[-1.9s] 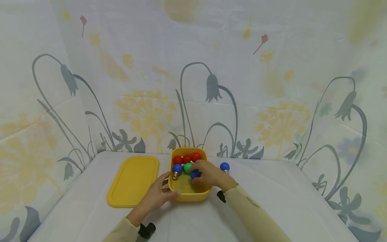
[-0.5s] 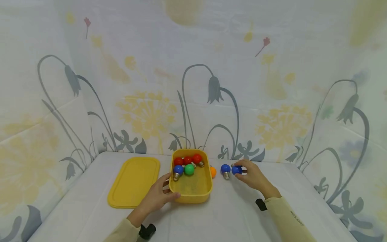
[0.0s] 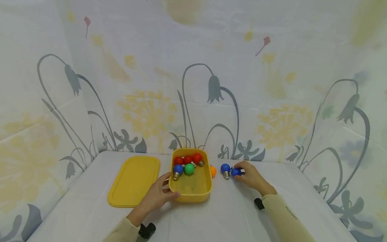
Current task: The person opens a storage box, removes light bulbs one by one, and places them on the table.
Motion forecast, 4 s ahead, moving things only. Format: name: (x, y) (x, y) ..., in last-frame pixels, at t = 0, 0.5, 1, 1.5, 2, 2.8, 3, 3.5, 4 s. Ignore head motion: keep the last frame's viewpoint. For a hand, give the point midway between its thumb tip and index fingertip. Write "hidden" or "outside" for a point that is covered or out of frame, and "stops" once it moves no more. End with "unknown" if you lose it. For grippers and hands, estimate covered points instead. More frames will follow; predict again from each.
right hand: (235, 172) (236, 172) (225, 166) (205, 163) (193, 165) (188, 171) (188, 172) stops

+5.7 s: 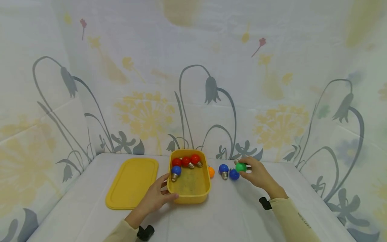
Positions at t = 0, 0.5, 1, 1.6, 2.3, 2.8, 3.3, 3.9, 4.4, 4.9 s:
green light bulb: (241, 167) (245, 172) (245, 175) stops
right hand: (240, 167) (244, 170) (244, 173) (244, 173) (235, 164) (217, 163) (199, 160) (182, 159) (176, 163) (176, 169)

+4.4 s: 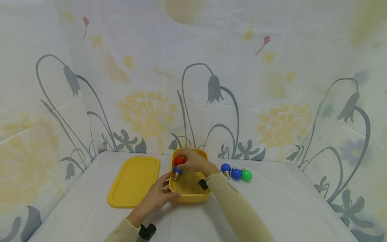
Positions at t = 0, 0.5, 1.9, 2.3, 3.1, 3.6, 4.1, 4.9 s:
blue light bulb: (178, 171) (177, 171) (178, 168) (185, 160) (214, 165) (221, 177) (219, 181) (219, 182)
right hand: (178, 162) (178, 168) (179, 166) (186, 158) (215, 163) (222, 174) (219, 178) (218, 178)

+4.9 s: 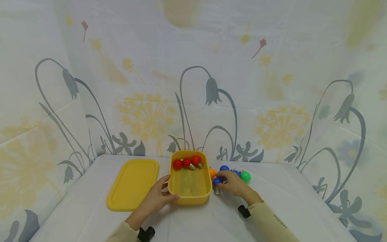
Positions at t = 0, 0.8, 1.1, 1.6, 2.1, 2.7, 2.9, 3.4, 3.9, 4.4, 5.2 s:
red light bulb: (187, 163) (187, 163) (187, 163) (187, 163) (187, 163) (186, 162) (187, 163) (184, 169) (182, 171) (183, 162) (206, 163)
right hand: (217, 180) (209, 162) (198, 158) (187, 157) (182, 161) (183, 165) (185, 167) (184, 170) (182, 171) (181, 164) (206, 163)

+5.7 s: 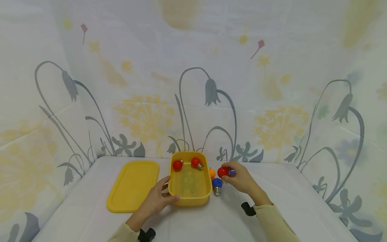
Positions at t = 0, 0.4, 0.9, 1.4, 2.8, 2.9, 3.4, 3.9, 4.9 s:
red light bulb: (223, 173) (228, 179) (228, 184) stops
right hand: (223, 172) (228, 178) (228, 182) (227, 182) (206, 162) (203, 161) (190, 156) (181, 156) (177, 166)

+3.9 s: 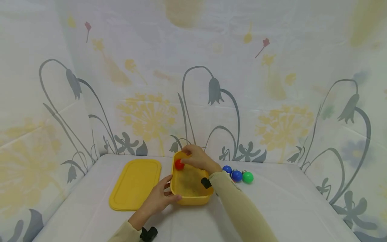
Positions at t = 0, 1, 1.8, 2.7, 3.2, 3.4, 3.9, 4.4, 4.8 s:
red light bulb: (179, 165) (180, 164) (181, 165) (190, 162) (212, 167) (221, 171) (236, 182) (242, 186) (242, 190)
right hand: (183, 156) (179, 165) (180, 166) (190, 161) (212, 168) (221, 172) (236, 182) (242, 186) (242, 189)

